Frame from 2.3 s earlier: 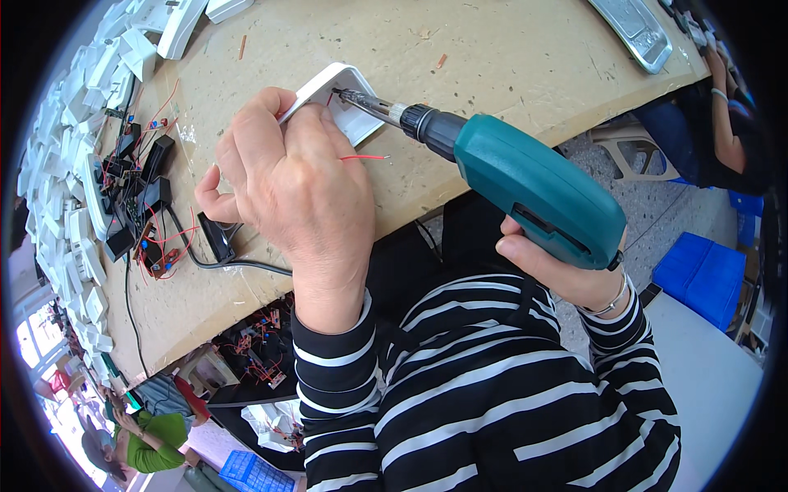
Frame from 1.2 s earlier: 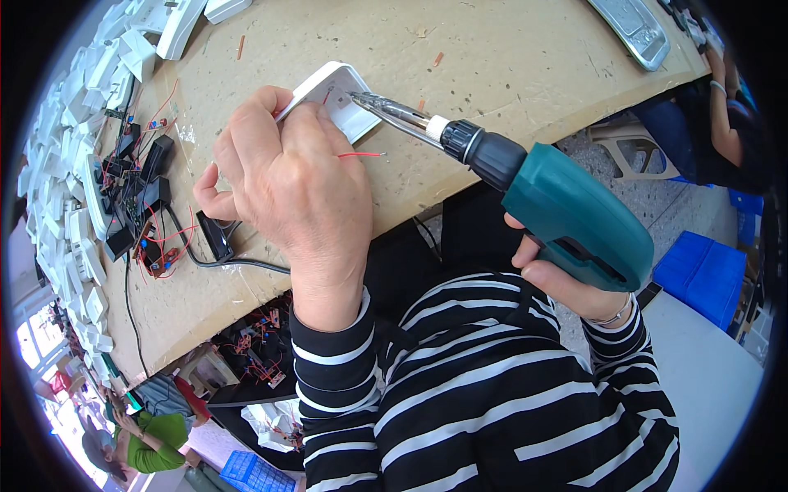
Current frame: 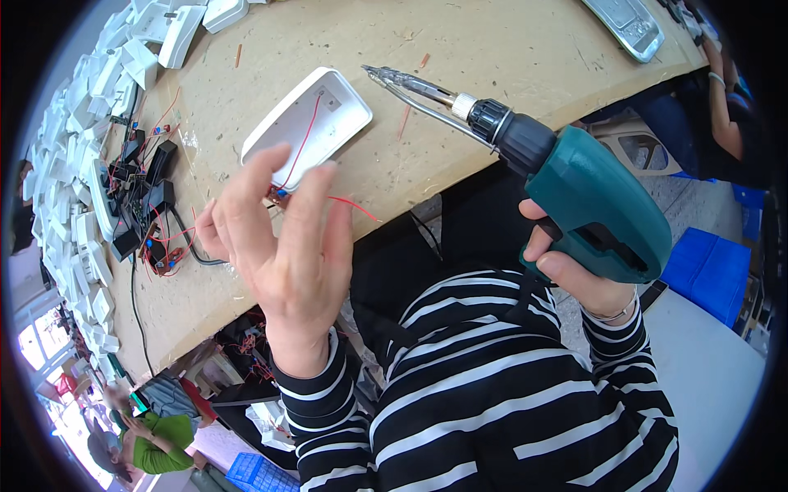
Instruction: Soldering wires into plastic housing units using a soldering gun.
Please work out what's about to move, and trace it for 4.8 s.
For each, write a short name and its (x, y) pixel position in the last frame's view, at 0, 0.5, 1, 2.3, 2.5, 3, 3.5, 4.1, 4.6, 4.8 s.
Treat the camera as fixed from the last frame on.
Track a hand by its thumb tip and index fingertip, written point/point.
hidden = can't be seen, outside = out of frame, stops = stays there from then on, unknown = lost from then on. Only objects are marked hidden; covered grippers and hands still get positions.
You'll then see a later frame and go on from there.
teal soldering gun: (579, 194) (575, 196) (561, 218) (526, 189) (519, 183) (515, 178) (510, 176) (514, 181) (515, 181) (523, 188)
white plastic housing: (307, 128) (307, 128) (304, 124) (317, 110) stops
left hand: (330, 206)/(322, 175) (343, 184)/(351, 164) (331, 153)/(326, 145) (324, 119)/(312, 118) stops
right hand: (538, 265)/(538, 189) (534, 264)/(532, 194) (520, 275)/(529, 209) (501, 262)/(509, 179) (498, 259)/(507, 175) (500, 254)/(504, 177) (503, 253)/(505, 172) (502, 256)/(507, 175) (498, 259)/(504, 178) (505, 263)/(510, 183)

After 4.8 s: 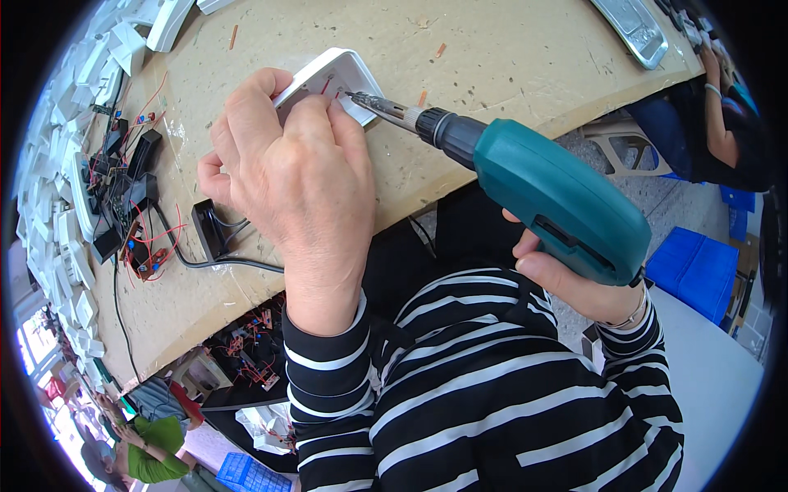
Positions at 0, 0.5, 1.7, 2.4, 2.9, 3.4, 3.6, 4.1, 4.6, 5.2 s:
teal soldering gun: (539, 188) (592, 206) hidden (674, 47) (649, 51) (633, 59) (651, 84) (641, 79) (638, 68) (404, 19)
white plastic housing: (324, 97) (325, 97) (82, 347) hidden hidden hidden hidden hidden hidden hidden
white plastic housing: (170, 21) (170, 21) (170, 21) (170, 21) (184, 12) (295, 151) (294, 150) (257, 126) (257, 126) (292, 128)
black module with circuit board and red wires: (212, 230) (212, 231) (190, 334) hidden hidden hidden hidden hidden hidden hidden
black module with circuit board and red wires: hidden hidden hidden hidden hidden hidden hidden hidden (143, 255) (128, 200)
left hand: (328, 105)/(315, 105) (329, 108)/(319, 113) (112, 387)/(85, 315) (215, 407)/(184, 378) (179, 32)/(170, 32) (267, 179)/(253, 129) (295, 163)/(260, 104) (126, 260)/(127, 228) (139, 248)/(139, 238) (120, 197)/(112, 193)
right hand: (519, 265)/(525, 183) (552, 280)/(556, 196) unknown

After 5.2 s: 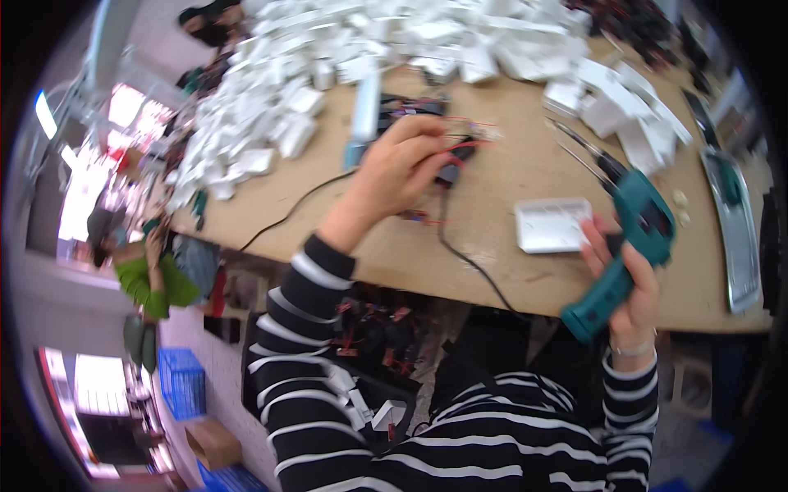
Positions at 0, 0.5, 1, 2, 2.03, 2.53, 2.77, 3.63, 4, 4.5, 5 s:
teal soldering gun: (640, 221) (654, 262) (634, 261) (637, 261) (637, 262) (668, 354) (642, 381) (625, 367) (626, 357) (625, 349) (623, 346)
white plastic housing: (553, 226) (585, 237) (564, 236) (562, 235) (563, 236) (563, 229) (566, 226) (570, 225) stops
black module with circuit board and red wires: (446, 166) (469, 199) (493, 235) (507, 228) (506, 229) (497, 239) stops
left hand: (442, 158)/(439, 149) (443, 136)/(444, 122) (554, 267)/(562, 257) (560, 265)/(567, 257) (560, 261)/(567, 255) (563, 241)/(565, 239) (566, 237)/(567, 235) (570, 235)/(568, 226) (570, 237)/(568, 234) (571, 235)/(569, 225) (569, 234)/(567, 225)
right hand: (626, 246)/(610, 212) (636, 280)/(632, 243) (613, 286)/(619, 242) (618, 287)/(618, 242) (618, 287)/(618, 242) (631, 382)/(650, 332) (599, 406)/(623, 363) (582, 389)/(617, 350) (583, 383)/(618, 343) (584, 374)/(617, 337) (587, 372)/(614, 337)

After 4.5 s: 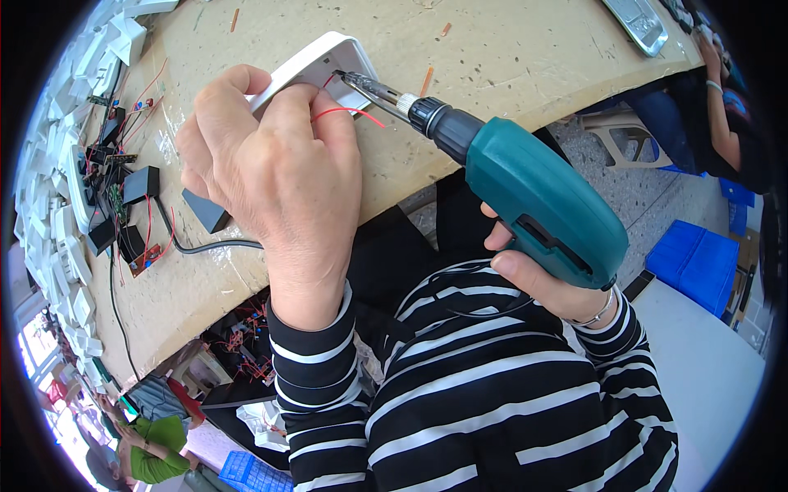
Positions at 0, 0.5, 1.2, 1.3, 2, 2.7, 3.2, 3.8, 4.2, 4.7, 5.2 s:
teal soldering gun: (529, 187) (522, 184) (524, 183) (524, 184) (530, 187) (543, 199) (598, 204) (581, 125) (530, 78) (509, 67) (541, 59)
left hand: (312, 99)/(300, 91) (311, 100)/(299, 92) (312, 99)/(299, 93) (311, 99)/(298, 92) (311, 102)/(299, 91) (314, 103)/(304, 98) (321, 117)/(315, 103) (358, 151)/(356, 131) (369, 144)/(364, 127) (385, 153)/(382, 138) (378, 159)/(376, 149)
right hand: (489, 259)/(505, 176) (490, 256)/(500, 178) (491, 258)/(503, 178) (492, 258)/(504, 179) (491, 257)/(508, 175) (498, 265)/(517, 184) (526, 278)/(535, 188) (478, 214)/(498, 116) (444, 186)/(456, 90) (458, 157)/(477, 83) (463, 147)/(498, 54)

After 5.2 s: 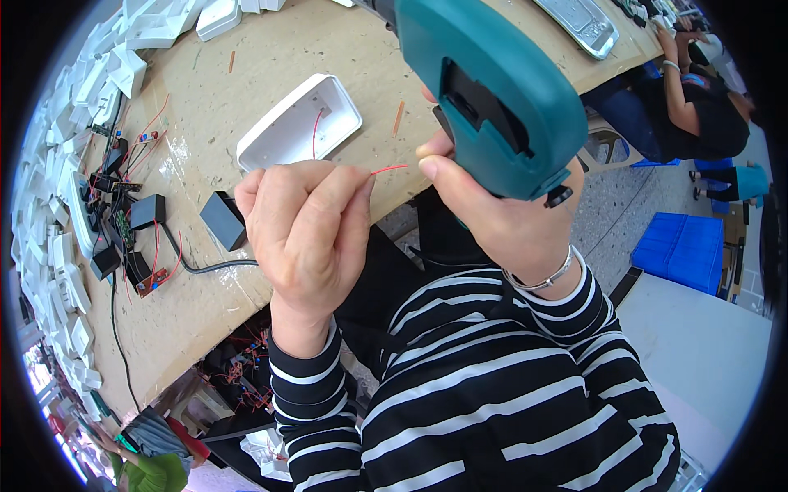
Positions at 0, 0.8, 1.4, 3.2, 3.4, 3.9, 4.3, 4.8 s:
teal soldering gun: (483, 84) (493, 102) (580, 233) (489, 162) (492, 161) (484, 163) (489, 166) (489, 170)
white plastic housing: (299, 125) (299, 125) (309, 119) stops
left hand: (361, 182)/(360, 172) (340, 176)/(338, 164) (301, 130)/(299, 127) (300, 129)/(300, 126) unknown
right hand: (429, 164)/(448, 86) (441, 172)/(458, 109) (527, 267)/(531, 226) (493, 221)/(483, 145) (494, 220)/(484, 145) (485, 222)/(482, 154) (486, 226)/(486, 159) (484, 230)/(485, 158)

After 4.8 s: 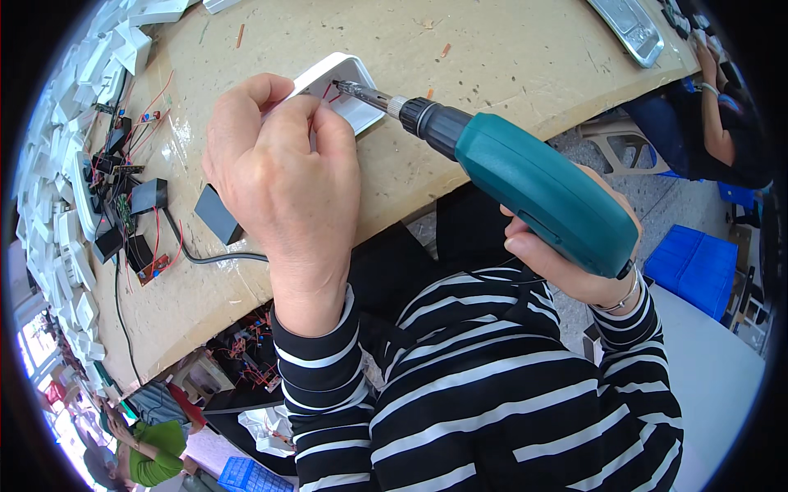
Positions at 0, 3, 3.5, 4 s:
teal soldering gun: (524, 180) (525, 175) (533, 180) (549, 194)

